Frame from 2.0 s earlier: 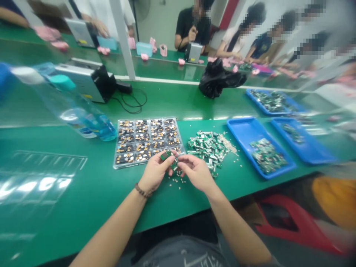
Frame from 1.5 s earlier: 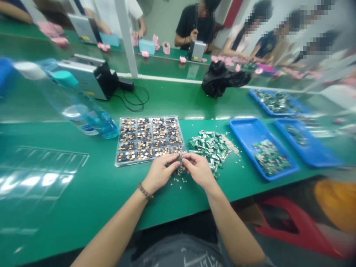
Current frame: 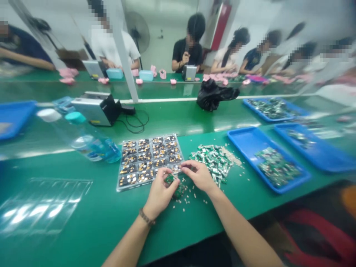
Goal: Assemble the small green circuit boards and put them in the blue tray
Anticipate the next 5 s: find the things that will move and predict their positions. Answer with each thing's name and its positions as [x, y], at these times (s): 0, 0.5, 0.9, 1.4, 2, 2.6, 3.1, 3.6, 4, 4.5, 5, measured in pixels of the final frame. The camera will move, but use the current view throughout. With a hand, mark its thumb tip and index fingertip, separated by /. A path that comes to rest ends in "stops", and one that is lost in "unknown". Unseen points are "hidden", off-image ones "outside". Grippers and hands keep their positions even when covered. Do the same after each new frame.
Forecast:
small green circuit board: [170, 179] [170, 171] [169, 173] [170, 171] [172, 172] [173, 172] [173, 172] [173, 172] [173, 172] [172, 173] [225, 142]
left hand: [179, 179]/[173, 173] [176, 176]/[172, 164] [177, 176]/[171, 162] [176, 175]/[170, 161] [178, 177]/[174, 167] [179, 178]/[174, 167] [177, 176]/[175, 167] [178, 177]/[175, 167] [179, 177]/[176, 167] [178, 176]/[174, 167] [179, 179]/[172, 163]
right hand: [183, 169]/[181, 166] [186, 167]/[185, 166] [186, 168]/[185, 164] [179, 176]/[178, 171] [180, 177]/[177, 173] [180, 179]/[177, 175] [180, 179]/[177, 176] [180, 179]/[177, 177] [180, 180]/[177, 177] [180, 181]/[177, 173] [229, 153]/[226, 150]

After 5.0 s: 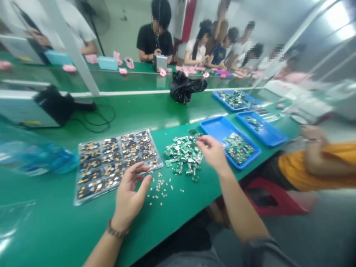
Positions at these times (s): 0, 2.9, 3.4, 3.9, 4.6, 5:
small green circuit board: hidden [194, 172] [191, 169] [186, 179] [154, 169] [154, 172]
right hand: [198, 143]/[196, 141] [191, 174]/[194, 169] [192, 174]/[194, 169] [189, 191]/[190, 182] [172, 173]/[169, 172] [161, 170]/[160, 171]

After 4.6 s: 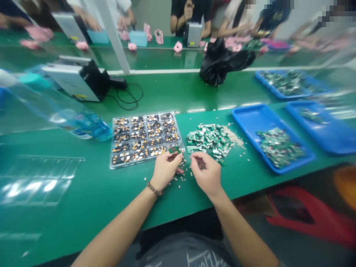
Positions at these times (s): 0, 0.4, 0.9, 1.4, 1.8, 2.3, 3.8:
small green circuit board: [175, 151] [175, 153] [171, 149] [182, 156] [180, 153] [146, 136] [160, 144]
left hand: [186, 154]/[184, 156] [181, 158]/[182, 158] [181, 154]/[179, 151] [182, 167]/[182, 152] [181, 160]/[180, 148] [153, 141]/[146, 129] [165, 148]/[162, 140]
right hand: [194, 159]/[190, 157] [182, 153]/[180, 153] [187, 158]/[184, 156] [192, 157]/[186, 154] [189, 156]/[185, 147] [176, 144]/[175, 145] [176, 144]/[176, 146]

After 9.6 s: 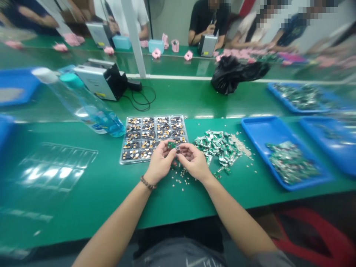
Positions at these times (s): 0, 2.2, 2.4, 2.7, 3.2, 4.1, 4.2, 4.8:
small green circuit board: hidden [218, 174] [214, 168] [185, 150] [179, 157] [186, 163] [186, 163] [188, 175]
right hand: [178, 156]/[179, 148] [225, 172]/[219, 170] [218, 171]/[216, 168] [192, 159]/[190, 153] [182, 161]/[182, 164] [189, 160]/[189, 164] [190, 160]/[190, 164] [164, 152]/[164, 153]

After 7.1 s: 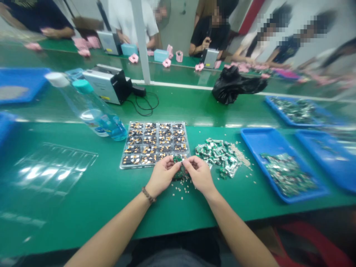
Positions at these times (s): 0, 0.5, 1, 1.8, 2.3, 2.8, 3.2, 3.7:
small green circuit board: [178, 161] [178, 161] [178, 161] [176, 160] [176, 159] [202, 161] [289, 171] hidden
left hand: [184, 163]/[180, 165] [184, 164]/[182, 164] [183, 164]/[182, 164] [182, 163]/[182, 160] [181, 164]/[178, 154] [183, 166]/[175, 148] [176, 158]/[172, 150] [176, 158]/[173, 152]
right hand: [184, 161]/[185, 166] [184, 161]/[185, 165] [183, 162]/[185, 166] [183, 165]/[182, 160] [182, 167]/[183, 158] [212, 162]/[210, 158] [290, 173]/[294, 174] [214, 170]/[208, 168]

